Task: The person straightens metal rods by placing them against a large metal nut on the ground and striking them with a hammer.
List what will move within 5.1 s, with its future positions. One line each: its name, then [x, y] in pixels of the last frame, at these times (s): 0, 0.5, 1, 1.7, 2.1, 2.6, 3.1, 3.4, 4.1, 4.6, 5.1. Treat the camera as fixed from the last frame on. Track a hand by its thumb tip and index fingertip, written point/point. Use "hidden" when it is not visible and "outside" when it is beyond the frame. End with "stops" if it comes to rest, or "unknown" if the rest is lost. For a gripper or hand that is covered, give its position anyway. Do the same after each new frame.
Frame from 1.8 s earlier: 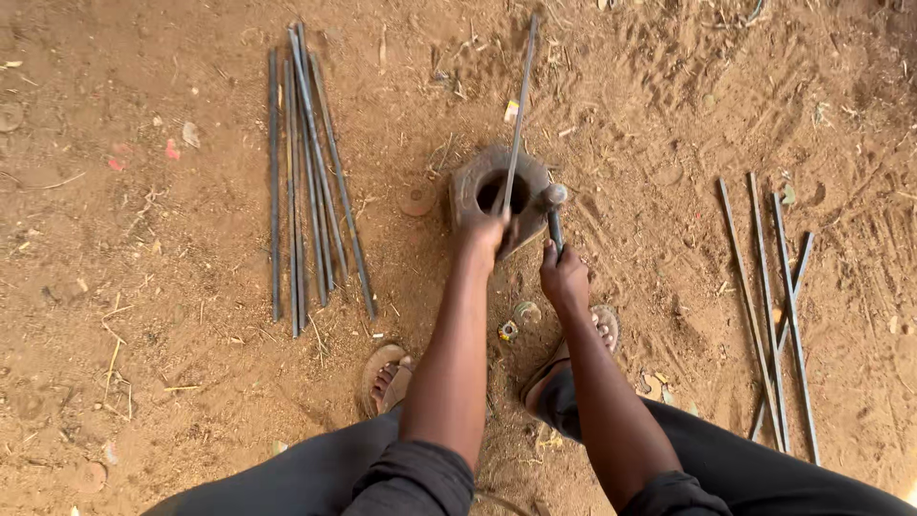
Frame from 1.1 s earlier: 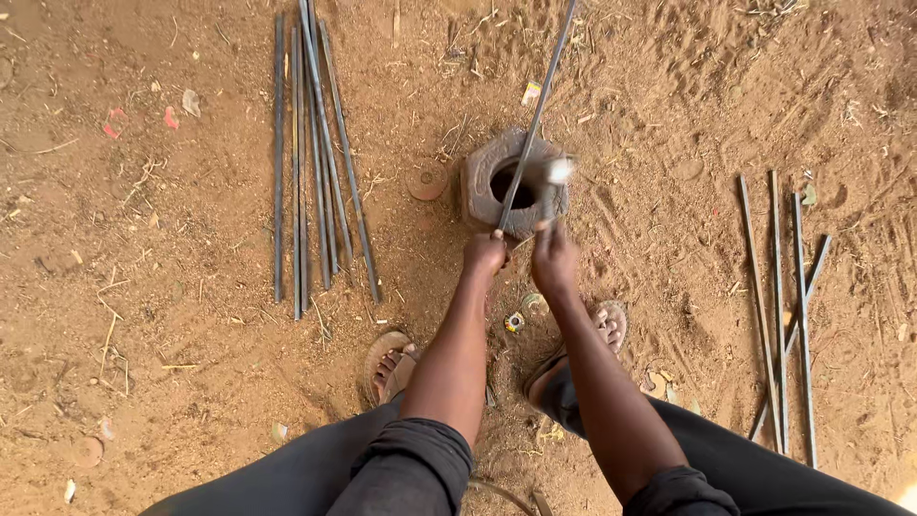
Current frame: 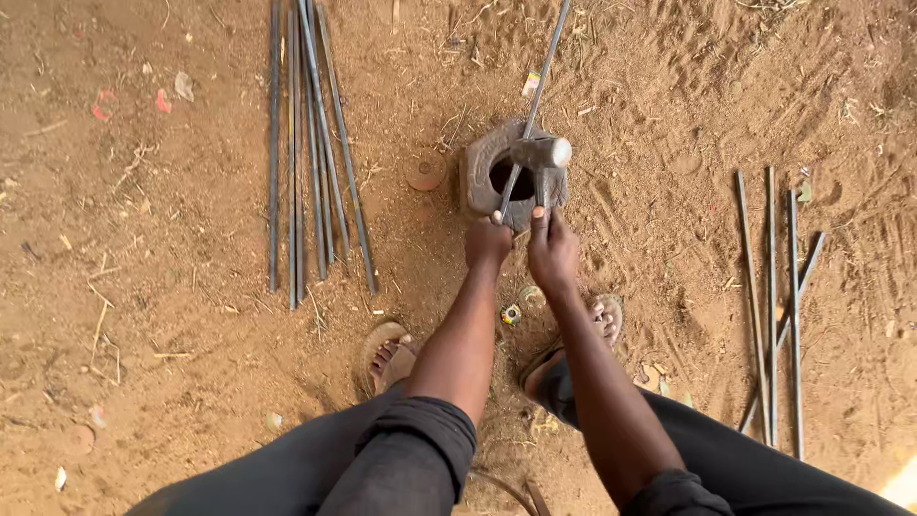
small sledge hammer: [543, 175] [556, 147] [529, 143] [493, 117] [505, 72] [543, 142] [530, 117] [561, 67] [565, 93] [575, 194] [665, 322]
grey metal rod: [532, 115] [528, 146] [508, 189] [459, 263] [462, 271] [475, 238] [495, 255] [497, 251] [491, 251] [430, 180] [300, 138]
left hand: [501, 231]/[504, 240] [477, 279]/[474, 288] [480, 332]/[483, 342] [456, 405]/[457, 419] [454, 419]/[453, 436] [477, 364]/[474, 355] [468, 383]/[473, 405] [469, 381]/[471, 407] [457, 367]/[461, 391] [419, 320]/[426, 344] [338, 246]/[325, 244]
right hand: [539, 215]/[534, 228] [551, 191]/[553, 185] [528, 184]/[533, 192] [498, 145]/[499, 158] [501, 111]/[501, 123] [544, 165]/[541, 191] [541, 134]/[540, 145] [554, 124]/[547, 133] [553, 122]/[556, 135] [585, 205]/[579, 193] [666, 341]/[658, 355]

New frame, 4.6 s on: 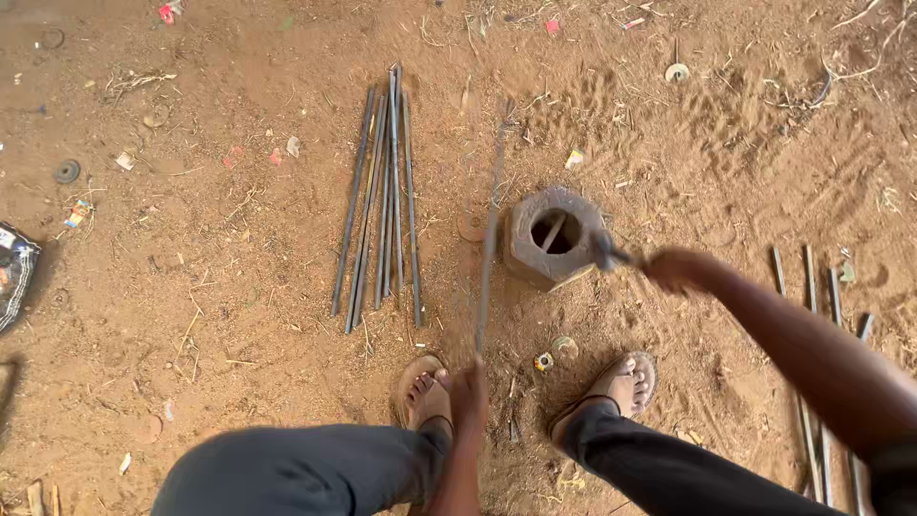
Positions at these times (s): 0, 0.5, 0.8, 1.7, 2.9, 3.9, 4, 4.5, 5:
small sledge hammer: [622, 257] [719, 390] [710, 402] [689, 391] [712, 371] [626, 308] [627, 309] [630, 313] [745, 347]
grey metal rod: [491, 236] [390, 199] hidden hidden hidden hidden hidden hidden hidden
rusty brown metal rod: [798, 376] [798, 376] [798, 376] [831, 349] [633, 198] [622, 165] [624, 165] [610, 194] [582, 240]
left hand: [473, 359]/[478, 385] [408, 289]/[397, 287] [532, 322]/[525, 319] [689, 411]/[672, 402] [601, 264]/[615, 264] [608, 184]/[617, 197] [612, 182]/[621, 200] [605, 248]/[613, 259] [632, 359]/[633, 369]
right hand: [630, 263]/[625, 255] [720, 407]/[713, 423] [713, 427]/[717, 434] [810, 435]/[801, 440] [705, 379]/[707, 388] [628, 318]/[617, 329] [627, 321]/[618, 333] [633, 325]/[622, 338] [750, 368]/[732, 376]

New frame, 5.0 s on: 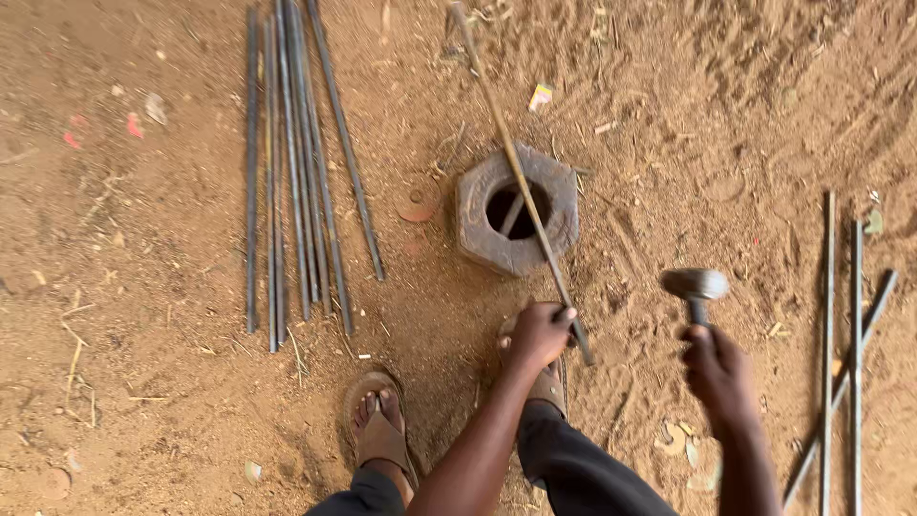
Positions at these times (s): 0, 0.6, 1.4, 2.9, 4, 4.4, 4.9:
small sledge hammer: [696, 308] [662, 367] [584, 253] [595, 237] [589, 197] [580, 220] [578, 231]
rusty brown metal rod: [521, 183] [527, 204] [558, 176] [525, 164] [533, 151] [548, 145] [576, 106]
left hand: [574, 316]/[575, 325] [432, 136]/[448, 121] [534, 212]/[561, 219] [488, 297]/[499, 318] [505, 286]/[518, 299] [540, 187]/[566, 198] [565, 120]/[583, 150]
right hand: [697, 333]/[677, 338] [663, 386]/[650, 394] [584, 273]/[575, 284] [590, 264]/[580, 268] [586, 223]/[583, 230] [579, 247]/[580, 253] [575, 250]/[582, 263]

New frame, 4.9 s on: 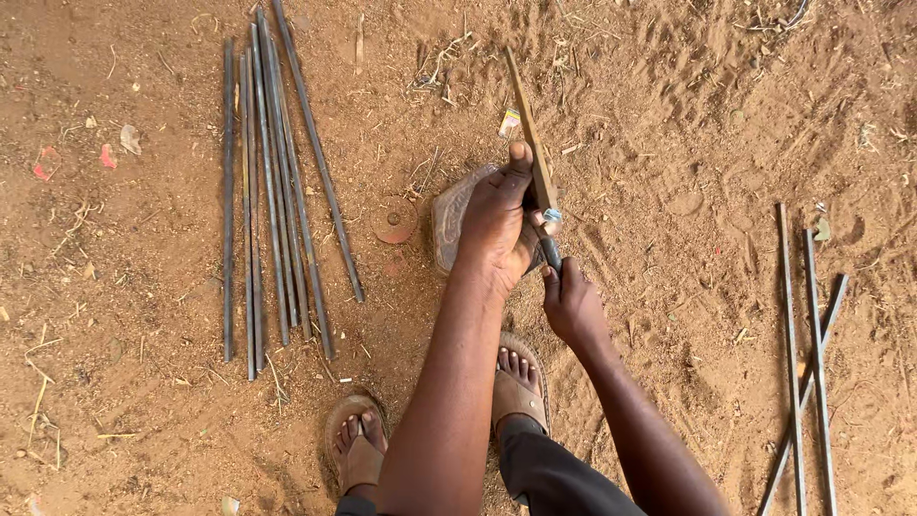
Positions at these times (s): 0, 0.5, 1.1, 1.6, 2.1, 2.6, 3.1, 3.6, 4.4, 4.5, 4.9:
small sledge hammer: [550, 249] [546, 241] [562, 235] [563, 235] [530, 181] [542, 174] [545, 222] [545, 231] [542, 226] [543, 218] [510, 217]
rusty brown metal rod: [530, 136] [530, 155] [513, 156] [500, 195] [483, 211] [500, 182] [499, 164] [516, 128] [490, 177] [492, 167] [483, 190]
left hand: [519, 150]/[541, 178] [521, 149]/[535, 164] [484, 280]/[490, 282] [474, 328]/[478, 358] [463, 359]/[473, 387] [472, 325]/[480, 359] [492, 197]/[520, 219] [505, 128]/[539, 155] [494, 265]/[507, 284] [484, 305]/[495, 316] [464, 334]/[479, 355]
right hand: [548, 268]/[557, 281] [550, 269]/[555, 263] [566, 258]/[568, 256] [563, 271]/[561, 273] [529, 217]/[529, 215] [547, 207]/[542, 221] [543, 248]/[552, 257] [542, 251]/[552, 259] [543, 248]/[544, 261] [548, 245]/[546, 263] [516, 239]/[518, 228]

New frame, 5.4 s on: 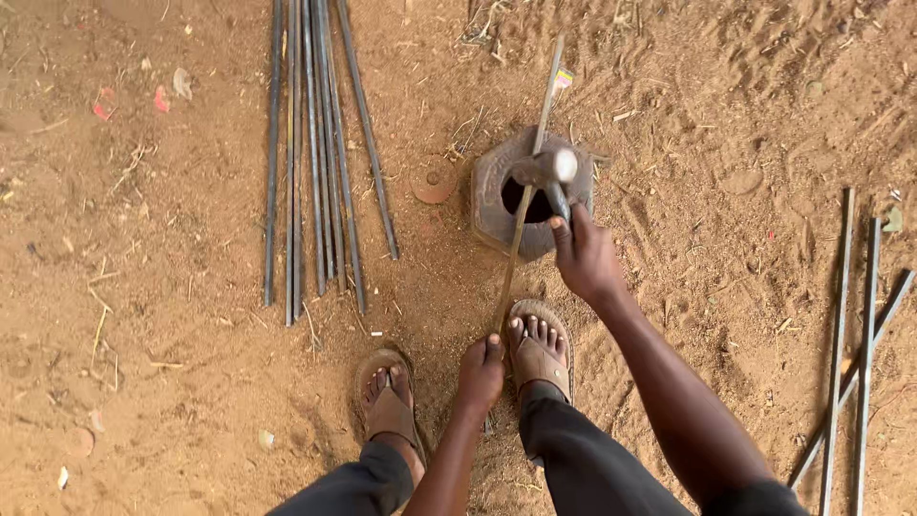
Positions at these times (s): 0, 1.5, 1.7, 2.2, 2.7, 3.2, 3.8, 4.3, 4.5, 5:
small sledge hammer: [556, 193] [586, 85] [588, 131] [596, 108] [610, 86] [594, 80] [591, 116] [608, 195] [605, 205] [603, 216]
rusty brown metal rod: [529, 186] [504, 275] [507, 275] [501, 272] [509, 268] [498, 258] [494, 270] [562, 148] [587, 111] [601, 89]
left hand: [497, 333]/[500, 363] [455, 415]/[452, 441] [454, 415]/[448, 442] [450, 410]/[457, 439] [457, 404]/[461, 435] [455, 401]/[456, 425] [450, 406]/[447, 411] [547, 208]/[576, 221] [580, 149]/[605, 163] [590, 114]/[622, 129]
right hand: [562, 219]/[560, 217] [586, 130]/[577, 144] [605, 130]/[602, 155] [601, 137]/[592, 154] [607, 127]/[602, 135] [588, 115]/[587, 130] [594, 142]/[591, 167] [604, 224]/[612, 235] [601, 231]/[610, 237] [600, 235]/[608, 245]

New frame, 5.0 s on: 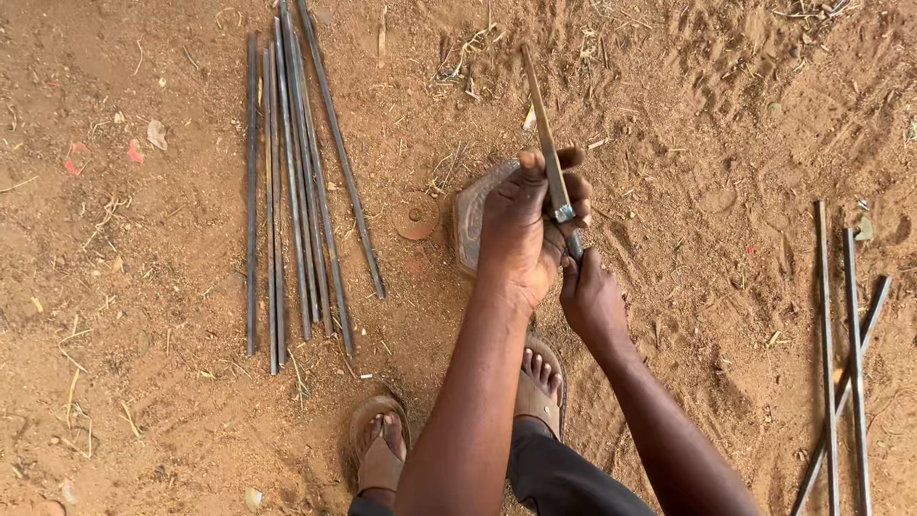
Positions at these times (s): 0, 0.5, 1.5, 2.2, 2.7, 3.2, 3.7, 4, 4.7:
small sledge hammer: [572, 241] [569, 235] [559, 189] [560, 235] [561, 251] [561, 253] [557, 235] [541, 215] [610, 329]
rusty brown metal rod: [545, 135] [539, 181] [489, 235] [511, 198] [527, 147] [527, 157] [507, 179] [505, 174] [527, 242]
left hand: [535, 160]/[570, 170] [544, 232]/[551, 258] [469, 377]/[477, 403] [508, 264]/[526, 281] [523, 157]/[551, 175] [526, 161]/[544, 195] [486, 309]/[487, 302] [498, 297]/[500, 303] [447, 208]/[439, 192]
right hand: [570, 260]/[580, 269] [569, 268]/[579, 265] [560, 219]/[555, 229] [565, 266]/[567, 278] [558, 268]/[567, 277] [558, 269]/[566, 277] [556, 261]/[553, 264] [548, 251]/[548, 253] [619, 357]/[609, 366]

